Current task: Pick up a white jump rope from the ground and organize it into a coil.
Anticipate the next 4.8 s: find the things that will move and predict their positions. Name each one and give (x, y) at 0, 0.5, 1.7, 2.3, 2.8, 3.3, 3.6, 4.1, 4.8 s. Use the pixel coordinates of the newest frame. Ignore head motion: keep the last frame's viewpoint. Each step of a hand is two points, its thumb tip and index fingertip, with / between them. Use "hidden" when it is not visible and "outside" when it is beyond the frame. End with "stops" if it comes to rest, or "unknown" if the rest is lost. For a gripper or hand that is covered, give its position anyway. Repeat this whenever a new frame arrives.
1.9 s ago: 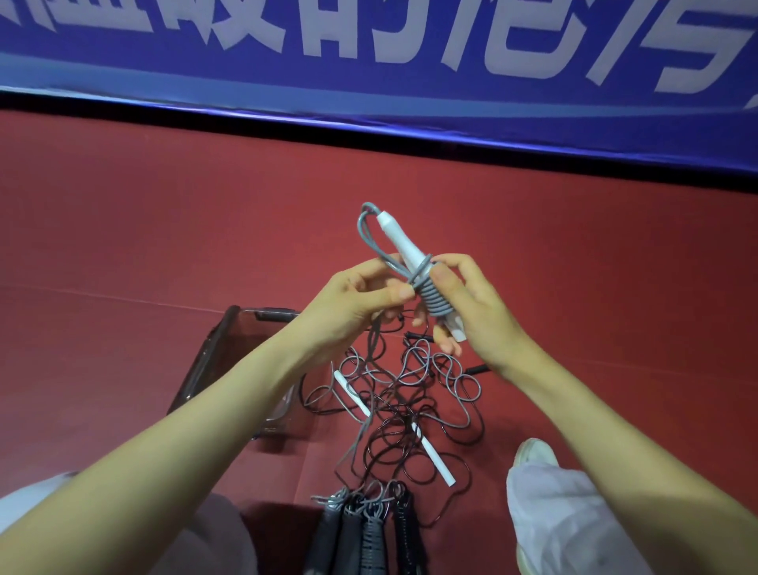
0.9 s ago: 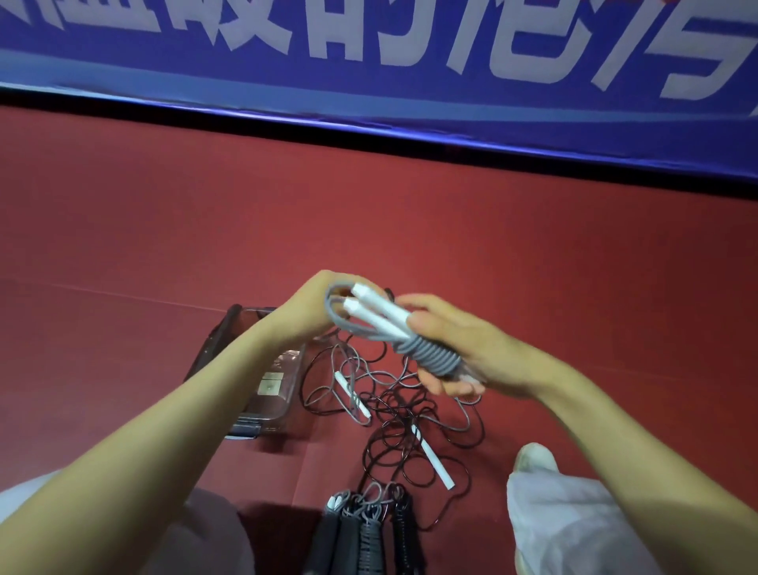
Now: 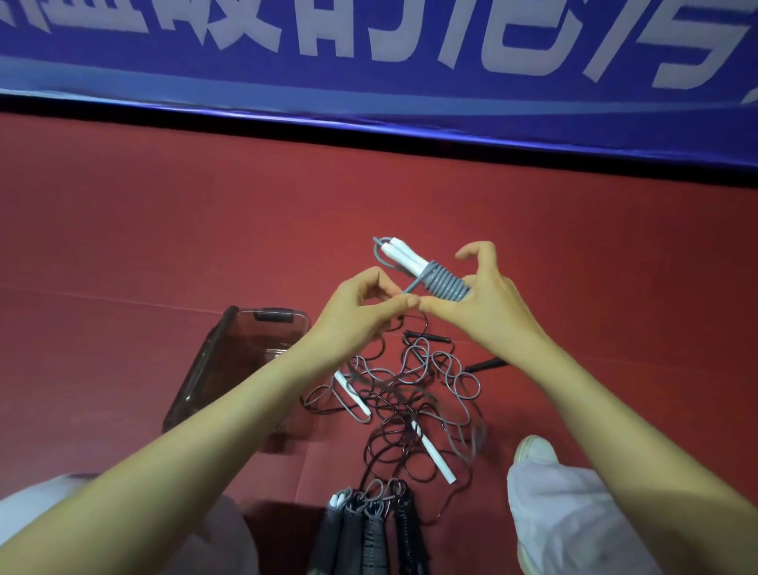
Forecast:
white-handled jump rope with gray cord: (434, 276) (425, 276) (402, 349) (449, 277) (424, 278) (424, 301) (439, 296) (434, 332) (434, 291)
left hand: (414, 300)/(400, 304) (417, 296)/(404, 307) (407, 332)/(400, 324) (402, 306)/(402, 311) (413, 297)/(403, 288) (404, 297)/(414, 290) (416, 294)/(433, 279) (378, 306)/(381, 315) (406, 311)/(409, 299)
right hand: (413, 300)/(456, 262) (415, 277)/(436, 277) (387, 357)/(417, 359) (431, 284)/(463, 246) (416, 288)/(431, 269) (417, 273)/(405, 297) (433, 258)/(417, 294) (426, 293)/(414, 358) (431, 267)/(440, 287)

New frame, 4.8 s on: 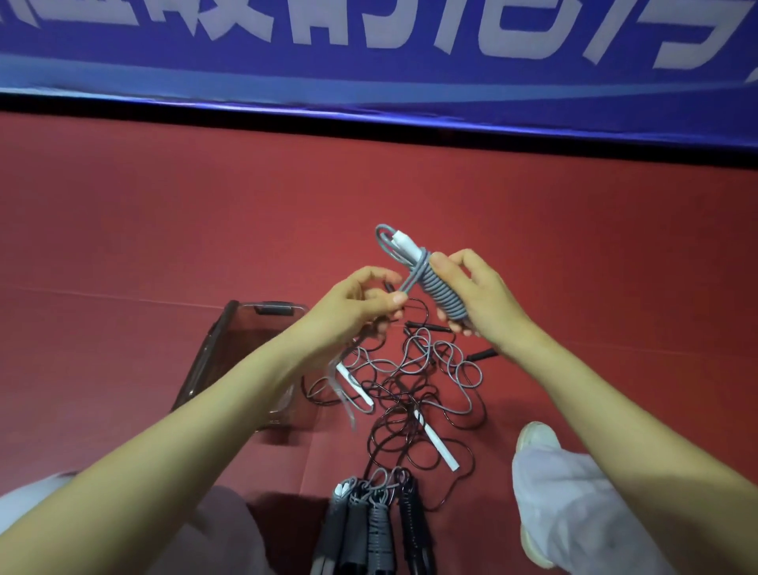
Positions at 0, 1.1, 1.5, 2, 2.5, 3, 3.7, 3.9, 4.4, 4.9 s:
white-handled jump rope with gray cord: (432, 280) (437, 318) (436, 275) (435, 297) (438, 306) (437, 305) (411, 345) (429, 282) (439, 308) (455, 308)
left hand: (405, 300)/(407, 288) (383, 295)/(388, 293) (400, 283)/(397, 278) (406, 279)/(416, 268) (408, 292)/(416, 279) (419, 299)/(423, 278) (397, 317)/(393, 318) (404, 279)/(411, 288) (400, 303)/(415, 285) (409, 314)/(418, 316)
right hand: (429, 255)/(438, 276) (423, 279)/(420, 348) (421, 270)/(460, 281) (427, 264)/(414, 310) (421, 273)/(420, 326) (413, 269)/(421, 322) (383, 354)/(441, 362) (411, 282)/(450, 303) (428, 269)/(422, 322) (443, 258)/(433, 327)

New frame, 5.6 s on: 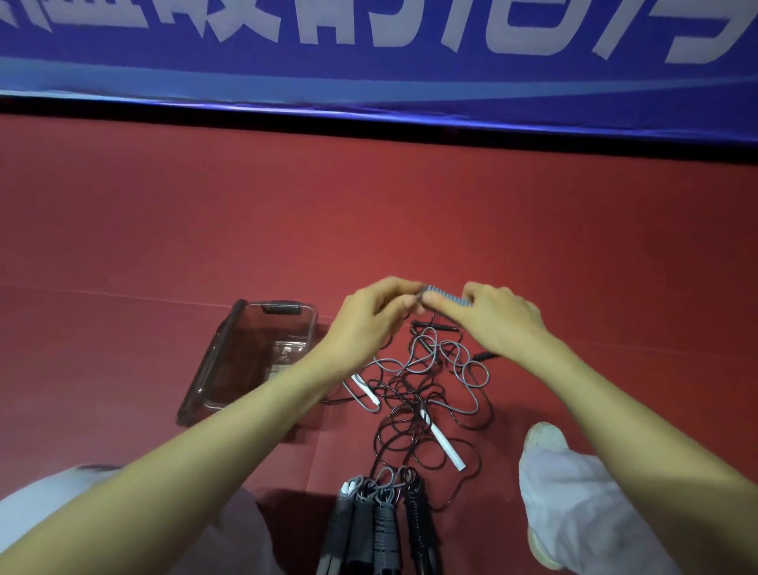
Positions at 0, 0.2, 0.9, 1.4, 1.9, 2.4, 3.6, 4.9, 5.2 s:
white-handled jump rope with gray cord: (444, 295) (440, 290) (443, 304) (439, 312) (441, 312) (422, 310) (415, 307) (415, 314) (418, 315)
left hand: (410, 297)/(421, 296) (407, 282)/(398, 276) (419, 288)/(406, 291) (418, 282)/(402, 285) (413, 281)/(411, 261) (404, 266)/(409, 257) (431, 297)/(409, 259) (429, 301)/(420, 253) (433, 309)/(422, 259)
right hand: (419, 293)/(466, 315) (432, 265)/(463, 298) (428, 256)/(417, 311) (427, 252)/(406, 312) (426, 248)/(393, 314) (414, 259)/(413, 236) (438, 238)/(445, 228) (435, 246)/(428, 229) (436, 261)/(430, 246)

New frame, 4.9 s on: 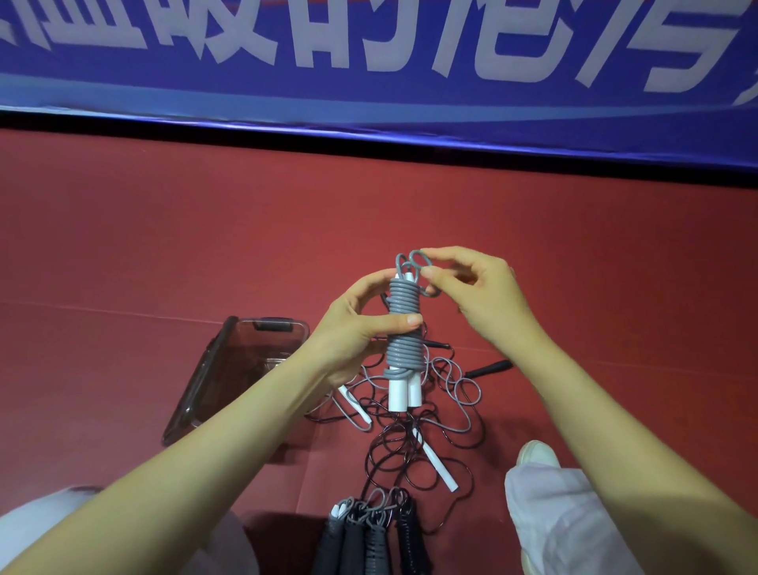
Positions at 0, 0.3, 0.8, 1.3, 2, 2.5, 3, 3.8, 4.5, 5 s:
white-handled jump rope with gray cord: (405, 334) (408, 336) (411, 337) (414, 341) (411, 340) (409, 335) (416, 347) (411, 361) (427, 354) (416, 360)
left hand: (418, 322)/(409, 274) (423, 330)/(412, 280) (431, 343)/(422, 282) (437, 348)/(432, 280) (435, 347)/(427, 279) (425, 338)/(414, 272) (436, 353)/(430, 289) (422, 365)/(438, 310) (435, 351)/(443, 305) (436, 348)/(439, 314)
right hand: (424, 268)/(417, 252) (426, 282)/(419, 267) (426, 278)/(432, 276) (433, 285)/(436, 293) (424, 289)/(436, 298) (426, 298)/(426, 281) (428, 283)/(440, 281) (435, 302)/(430, 308) (471, 261)/(471, 261) (441, 283)/(452, 291)

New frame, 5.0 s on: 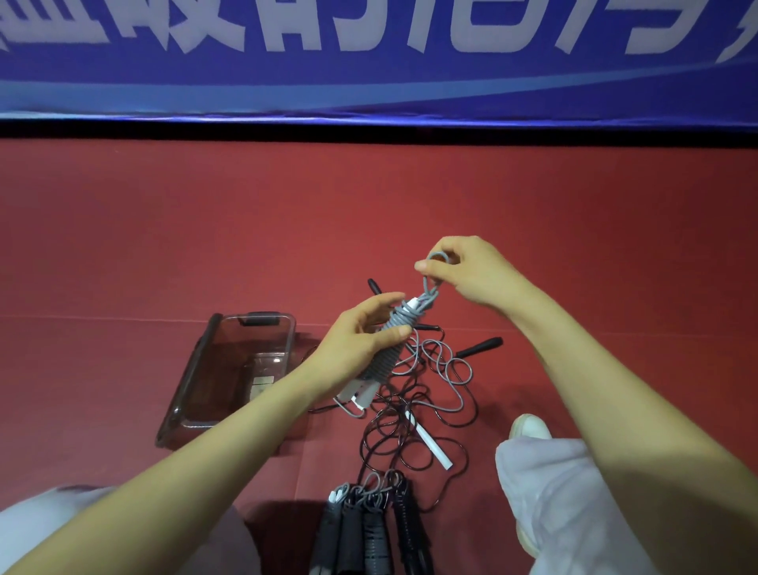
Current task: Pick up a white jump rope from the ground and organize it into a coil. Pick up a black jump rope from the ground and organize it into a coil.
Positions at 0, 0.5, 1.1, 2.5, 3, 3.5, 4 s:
white-handled jump rope with gray cord: (388, 344) (389, 351) (388, 358) (336, 526) (336, 534) (336, 528) (336, 528)
black jump rope: (399, 401) (399, 401) (399, 401) (399, 401) (399, 401) (399, 401) (376, 350)
left hand: (411, 330)/(412, 295) (399, 330)/(405, 307) (383, 344)/(382, 324) (319, 537)/(324, 522) (324, 511)/(326, 501) (359, 412)/(362, 396) (374, 401)/(374, 402)
right hand: (413, 264)/(424, 271) (412, 247)/(415, 253) (389, 366)/(392, 318) (330, 540)/(342, 498) (354, 529)/(359, 483) (423, 406)/(421, 383) (391, 413)/(392, 410)

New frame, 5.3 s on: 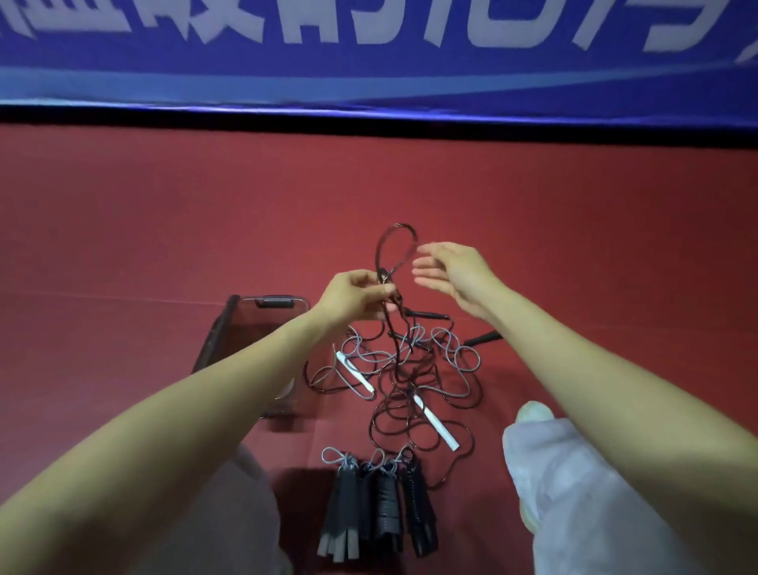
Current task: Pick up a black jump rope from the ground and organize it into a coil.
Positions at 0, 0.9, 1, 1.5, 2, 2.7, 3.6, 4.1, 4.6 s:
black jump rope: (391, 302) (439, 273) (439, 272) (431, 266) (408, 279) (445, 224) (423, 248) (443, 229) (427, 246)
left hand: (392, 288)/(388, 288) (405, 323)/(425, 315) (410, 332)/(419, 320) (397, 266)/(397, 270) (393, 235)/(396, 239) (432, 282)/(426, 254) (396, 223)/(390, 222) (425, 289)/(421, 266) (398, 229)/(390, 227)
right hand: (427, 254)/(415, 253) (431, 243)/(421, 252) (431, 242)/(423, 252) (450, 253)/(466, 254) (418, 293)/(421, 297) (447, 204)/(441, 211) (414, 256)/(418, 265) (434, 212)/(435, 223) (438, 251)/(439, 257)

